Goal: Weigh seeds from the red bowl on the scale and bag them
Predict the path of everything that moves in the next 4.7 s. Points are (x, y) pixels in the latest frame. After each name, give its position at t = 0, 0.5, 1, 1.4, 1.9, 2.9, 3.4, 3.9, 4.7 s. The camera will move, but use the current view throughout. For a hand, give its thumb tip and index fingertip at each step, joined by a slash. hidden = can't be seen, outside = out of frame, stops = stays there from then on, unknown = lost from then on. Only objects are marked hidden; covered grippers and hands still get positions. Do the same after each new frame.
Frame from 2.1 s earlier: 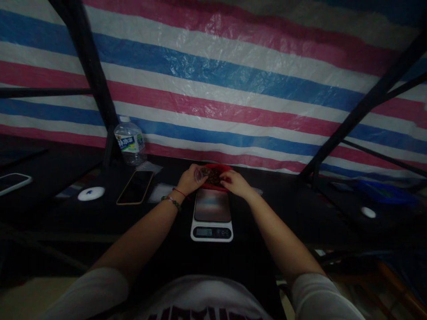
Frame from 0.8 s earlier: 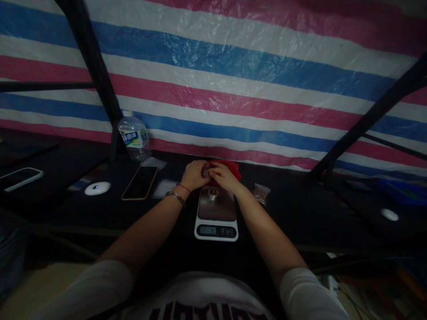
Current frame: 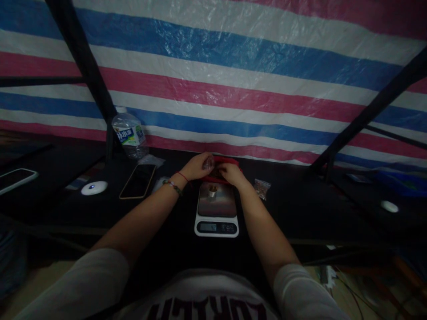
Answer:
small clear plastic cup: (213, 189) (213, 189) (212, 190) (210, 174) (212, 173) (206, 166) (209, 169) stops
small clear plastic bag: (208, 164) (201, 168) (206, 179) (205, 171) (206, 171) (202, 165) (204, 169) stops
left hand: (212, 168)/(214, 162) (205, 171)/(206, 166) (212, 193)/(214, 179) (214, 180)/(210, 168) (213, 180)/(209, 168) (209, 171)/(204, 162) (210, 175)/(208, 165) (210, 175)/(209, 167) (211, 175)/(211, 165)
right hand: (220, 171)/(215, 169) (219, 177)/(214, 176) (218, 173)/(214, 171) (219, 172)/(214, 170) (214, 183)/(208, 168) (219, 172)/(215, 172) (217, 175)/(214, 174) (218, 168)/(215, 167) (212, 168)/(209, 166)

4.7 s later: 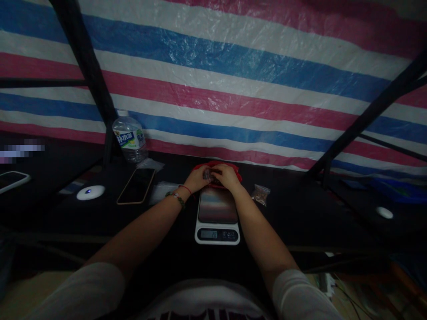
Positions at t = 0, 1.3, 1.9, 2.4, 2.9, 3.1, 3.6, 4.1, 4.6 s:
small clear plastic cup: (209, 175) (209, 174) (217, 191) (219, 195) stops
small clear plastic bag: (206, 175) (205, 173) (210, 187) (205, 171) (212, 175) (212, 174) (213, 178) (207, 172) (199, 168)
left hand: (212, 179)/(211, 170) (211, 179)/(210, 169) (216, 199)/(223, 174) (212, 177)/(210, 164) (214, 177)/(218, 163) (216, 178)/(217, 162) (215, 183)/(220, 167) (211, 179)/(213, 168) (204, 172)/(204, 164)
right hand: (212, 173)/(209, 170) (222, 171)/(214, 165) (226, 171)/(220, 165) (221, 171)/(217, 170) (215, 173)/(212, 171) (216, 173)/(214, 173) (212, 184)/(210, 178) (220, 173)/(217, 170) (214, 180)/(210, 179)

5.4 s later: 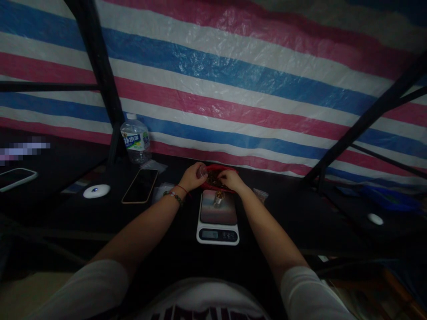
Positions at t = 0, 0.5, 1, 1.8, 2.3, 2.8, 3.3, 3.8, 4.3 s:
small clear plastic bag: (202, 171) (202, 171) (202, 171) (211, 178) (214, 179) (209, 176) stops
left hand: (206, 176)/(206, 168) (207, 176)/(206, 168) (206, 176)/(206, 168) (214, 184)/(215, 177) (217, 185)/(219, 174) (212, 182)/(214, 171) stops
right hand: (222, 179)/(216, 179) (222, 193)/(217, 197) (223, 195)/(220, 194) (215, 180)/(211, 180) (220, 174)/(216, 174) (220, 184)/(216, 184) (223, 182)/(217, 180) (222, 195)/(217, 195) (224, 195)/(221, 195)

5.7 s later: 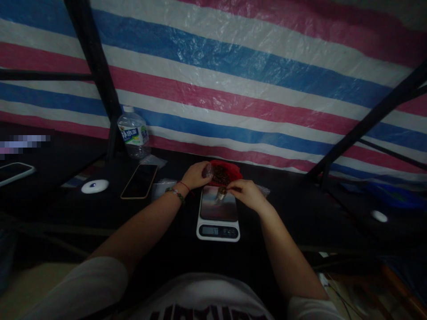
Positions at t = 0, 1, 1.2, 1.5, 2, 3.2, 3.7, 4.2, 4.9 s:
small clear plastic cup: (222, 193) (222, 193) (222, 193) (222, 193) (222, 193) (222, 193) (222, 193) (225, 171) (221, 175)
left hand: (212, 176)/(214, 167) (211, 176)/(213, 167) (211, 176)/(214, 167) (211, 177)/(214, 167) (212, 176)/(213, 167) (212, 177)/(214, 166) (214, 181)/(214, 166) (215, 181)/(215, 173) (217, 186)/(216, 171)
right hand: (230, 191)/(226, 191) (231, 193)/(227, 192) (231, 193)/(227, 192) (231, 192)/(226, 193) (231, 193)/(227, 193) (240, 189)/(229, 182) (222, 199)/(221, 188) (222, 178)/(223, 170) (218, 181)/(219, 174)

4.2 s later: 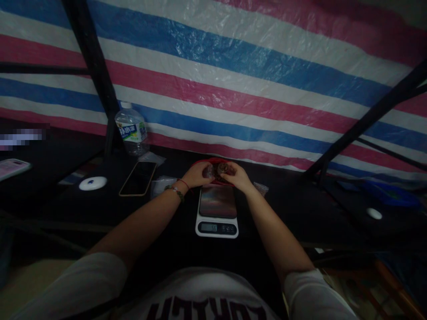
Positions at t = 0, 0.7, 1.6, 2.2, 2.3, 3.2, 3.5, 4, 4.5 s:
small clear plastic cup: (223, 169) (220, 173) (219, 173) (218, 170) (218, 170) (219, 183) (219, 187) stops
small clear plastic bag: (208, 171) (210, 172) (208, 172) (211, 171) (210, 171) (197, 161) (191, 157) (194, 162) (193, 162)
left hand: (213, 179)/(214, 171) (216, 184)/(215, 169) (216, 181)/(213, 171) (217, 180)/(215, 168) (217, 179)/(215, 168) (206, 162)/(201, 153) (199, 156)/(191, 149) (199, 167)/(196, 157) (195, 166)/(194, 165)

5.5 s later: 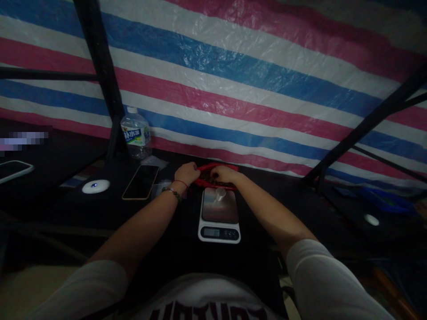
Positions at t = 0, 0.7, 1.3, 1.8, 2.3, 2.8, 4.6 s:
small clear plastic cup: (221, 194) (219, 192) (209, 171) (210, 173) (209, 172) (207, 171) (205, 169)
small clear plastic bag: (195, 168) (213, 187) (207, 173) (207, 175) (206, 173) hidden hidden
left hand: (197, 172)/(197, 172) (217, 199)/(224, 185) (214, 175)/(212, 167) (214, 178)/(210, 171) (213, 177)/(208, 171) (213, 175)/(204, 171) (209, 172)/(206, 162)

